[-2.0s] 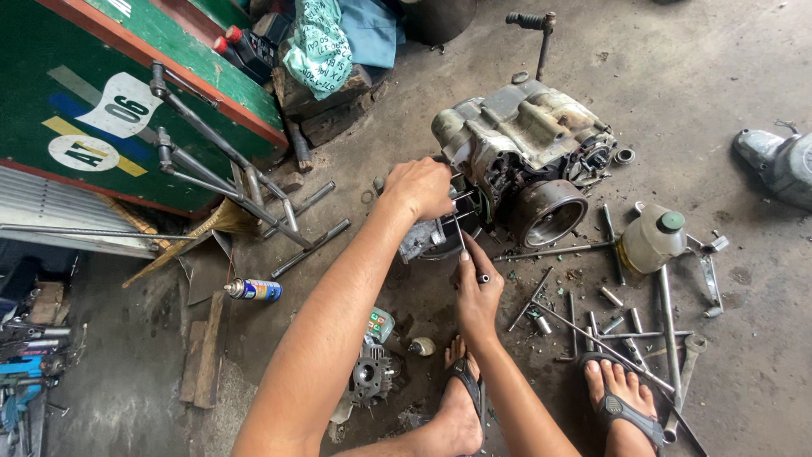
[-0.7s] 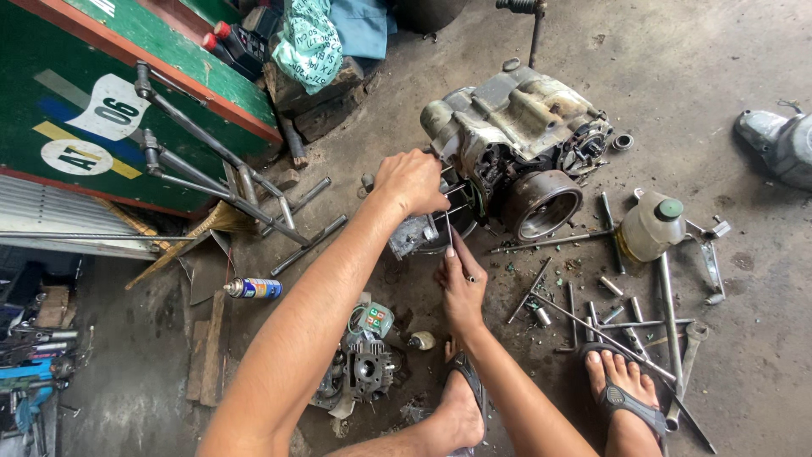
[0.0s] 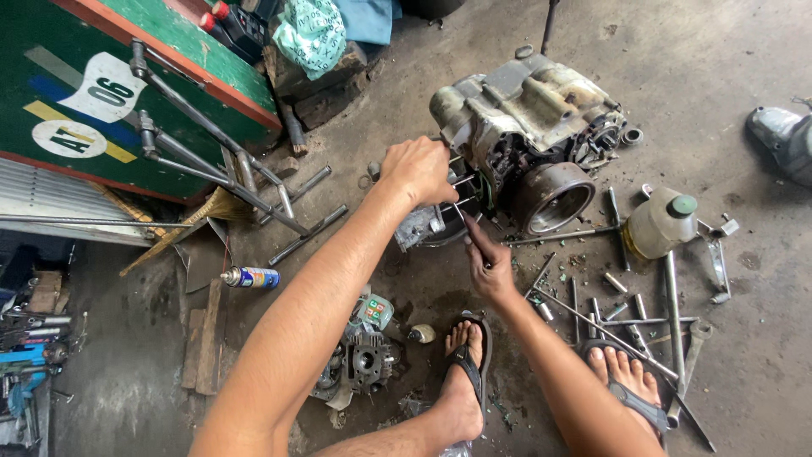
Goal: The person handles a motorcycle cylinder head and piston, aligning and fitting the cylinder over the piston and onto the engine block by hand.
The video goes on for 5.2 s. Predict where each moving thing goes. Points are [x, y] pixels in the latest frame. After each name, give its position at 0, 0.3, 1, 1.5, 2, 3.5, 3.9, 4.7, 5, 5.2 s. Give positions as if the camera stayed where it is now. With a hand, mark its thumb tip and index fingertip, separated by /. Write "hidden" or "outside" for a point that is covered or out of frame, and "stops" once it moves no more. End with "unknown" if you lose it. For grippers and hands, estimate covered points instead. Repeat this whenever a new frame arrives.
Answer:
small thin screwdriver: [469, 231] [458, 233] [460, 222] [459, 216] stops
right hand: [470, 240]/[463, 215] [445, 252]/[456, 213] [459, 215]/[445, 211] [457, 210]/[444, 215] [457, 210]/[450, 218] [451, 208]/[444, 226] [451, 207]/[451, 216] [456, 206]/[451, 212] [454, 207]/[449, 216] [453, 205]/[452, 220]

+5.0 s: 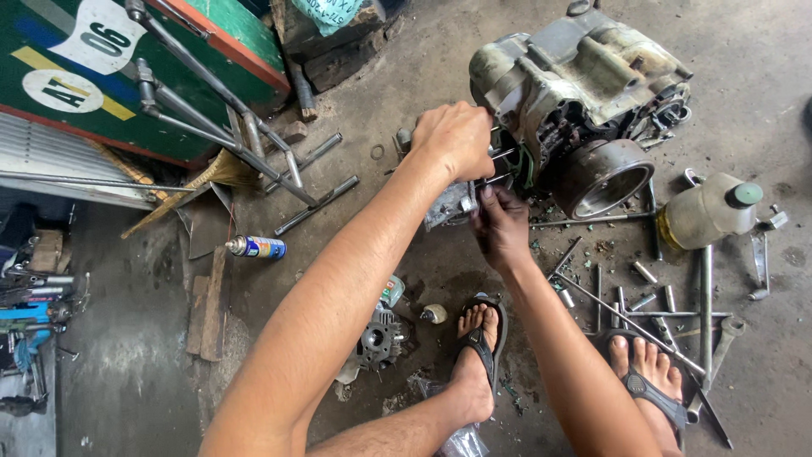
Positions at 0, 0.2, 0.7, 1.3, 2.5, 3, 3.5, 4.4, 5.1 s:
small thin screwdriver: [485, 197] [484, 196] [486, 194] [485, 196] [483, 207] [481, 215] stops

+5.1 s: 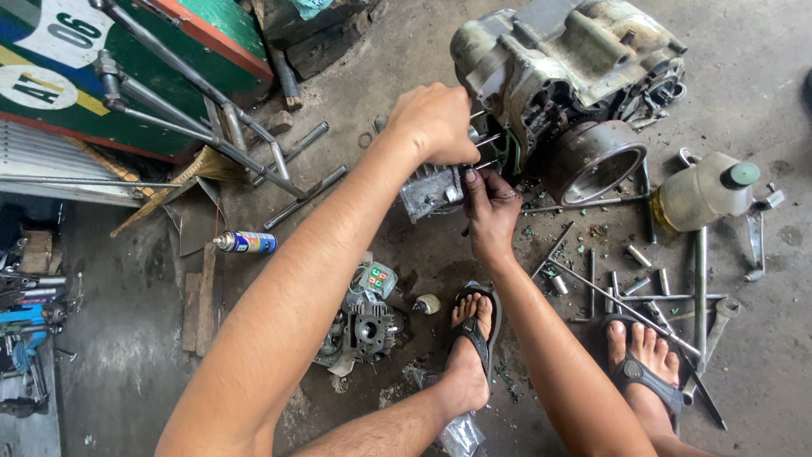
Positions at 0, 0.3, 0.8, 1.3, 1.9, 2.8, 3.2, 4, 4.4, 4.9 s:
left hand: [469, 151]/[456, 140] [465, 149]/[453, 140] [473, 157]/[458, 135] [473, 160]/[457, 136] [470, 159]/[456, 133] [470, 158]/[455, 133] [473, 158]/[456, 133] [466, 161]/[455, 132] [474, 139]/[459, 130] [450, 138]/[446, 138]
right hand: [471, 171]/[469, 191] [470, 172]/[467, 190] [470, 172]/[467, 189] [474, 174]/[468, 200] [471, 174]/[468, 197] [466, 175]/[464, 200] [474, 184]/[478, 173] [467, 164]/[472, 169] stops

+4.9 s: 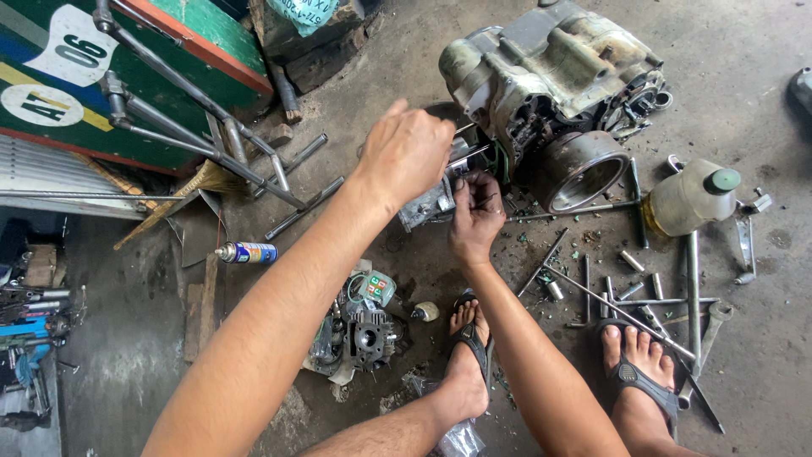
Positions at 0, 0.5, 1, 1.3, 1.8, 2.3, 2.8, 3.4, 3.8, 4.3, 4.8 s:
small thin screwdriver: [457, 216] [467, 245] [462, 257] hidden hidden hidden hidden [458, 213] [452, 229] [452, 209] [480, 217]
left hand: [443, 148]/[439, 148] [472, 168]/[468, 176] [477, 194]/[477, 193] [478, 197]/[480, 197] [438, 148]/[441, 141] [440, 140]/[443, 126] [443, 155]/[438, 143] [452, 158]/[446, 143] [459, 164]/[450, 146] stops
right hand: [461, 177]/[464, 178] [475, 199]/[473, 200] [486, 197]/[480, 196] [487, 198]/[489, 197] [476, 182]/[477, 179] [467, 177]/[467, 175] [462, 176]/[465, 176] [458, 188]/[462, 177] [461, 207]/[462, 183] [458, 207]/[460, 177] [471, 218]/[469, 200]

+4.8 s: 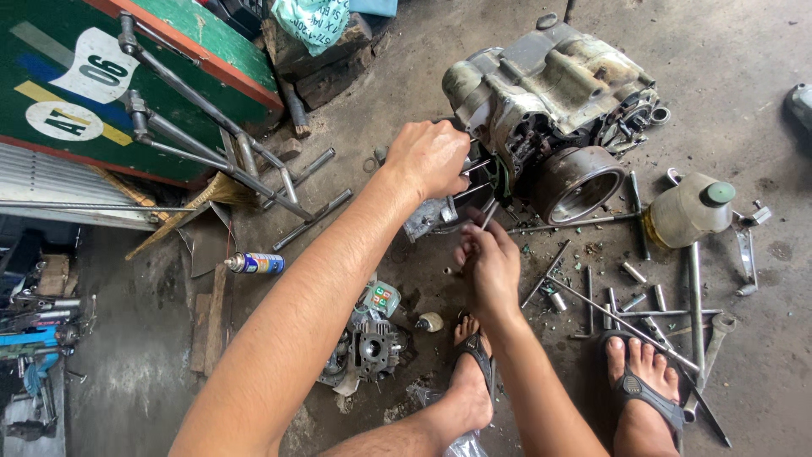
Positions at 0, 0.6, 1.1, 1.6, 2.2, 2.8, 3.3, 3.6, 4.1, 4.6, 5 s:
small thin screwdriver: [481, 228] [463, 221] [464, 225] [465, 233] [466, 234] [468, 215] [471, 215] [472, 216] [470, 215] [465, 212] [473, 219]
left hand: [460, 179]/[455, 160] [460, 180]/[457, 161] [461, 180]/[457, 161] [460, 181]/[452, 163] [464, 181]/[450, 160] [465, 187]/[447, 161] [465, 187]/[449, 157] [464, 187]/[450, 158] [464, 188]/[449, 158] [466, 188]/[450, 158] [466, 163]/[453, 156]
right hand: [472, 229]/[471, 212] [468, 214]/[455, 205] [469, 211]/[455, 203] [469, 205]/[454, 195] [470, 203]/[454, 201] [466, 200]/[459, 210] [471, 200]/[461, 202] [471, 201]/[462, 204] [471, 198]/[462, 202] [463, 206]/[456, 202] [472, 223]/[465, 222]

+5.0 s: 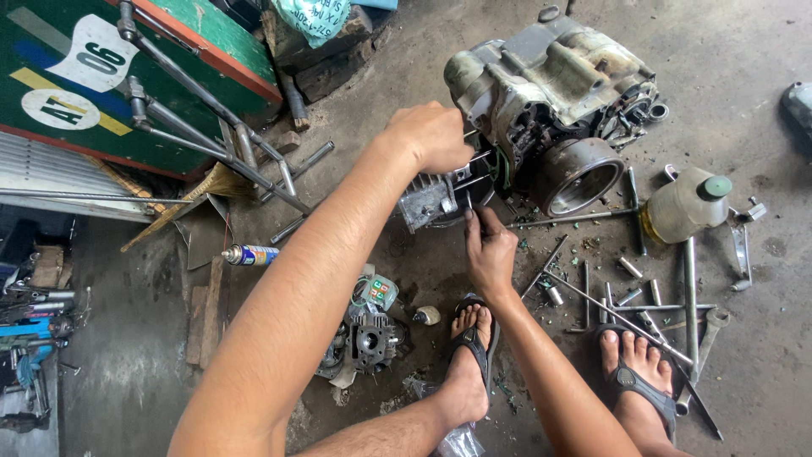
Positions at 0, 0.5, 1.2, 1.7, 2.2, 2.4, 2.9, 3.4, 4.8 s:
small thin screwdriver: [471, 209] [479, 249] hidden hidden hidden hidden hidden hidden hidden
small plastic oil squeeze bottle: [426, 315] [426, 315] [426, 315] [426, 315] [426, 315] [426, 315] [426, 315] [440, 305] [484, 254]
left hand: [465, 153]/[452, 146] [444, 140]/[435, 126] [335, 128]/[376, 130] [357, 116]/[422, 126] [391, 270]/[390, 258] [412, 334]/[435, 307] [421, 325]/[417, 320] [442, 315]/[434, 296] [450, 268]/[442, 252]
right hand: [469, 214]/[462, 213] [477, 256]/[479, 258] [448, 351]/[447, 341] [450, 320]/[460, 314] [473, 305]/[486, 299] [461, 303]/[467, 300] [460, 308]/[459, 307] [467, 299]/[465, 295] [507, 248]/[515, 247]

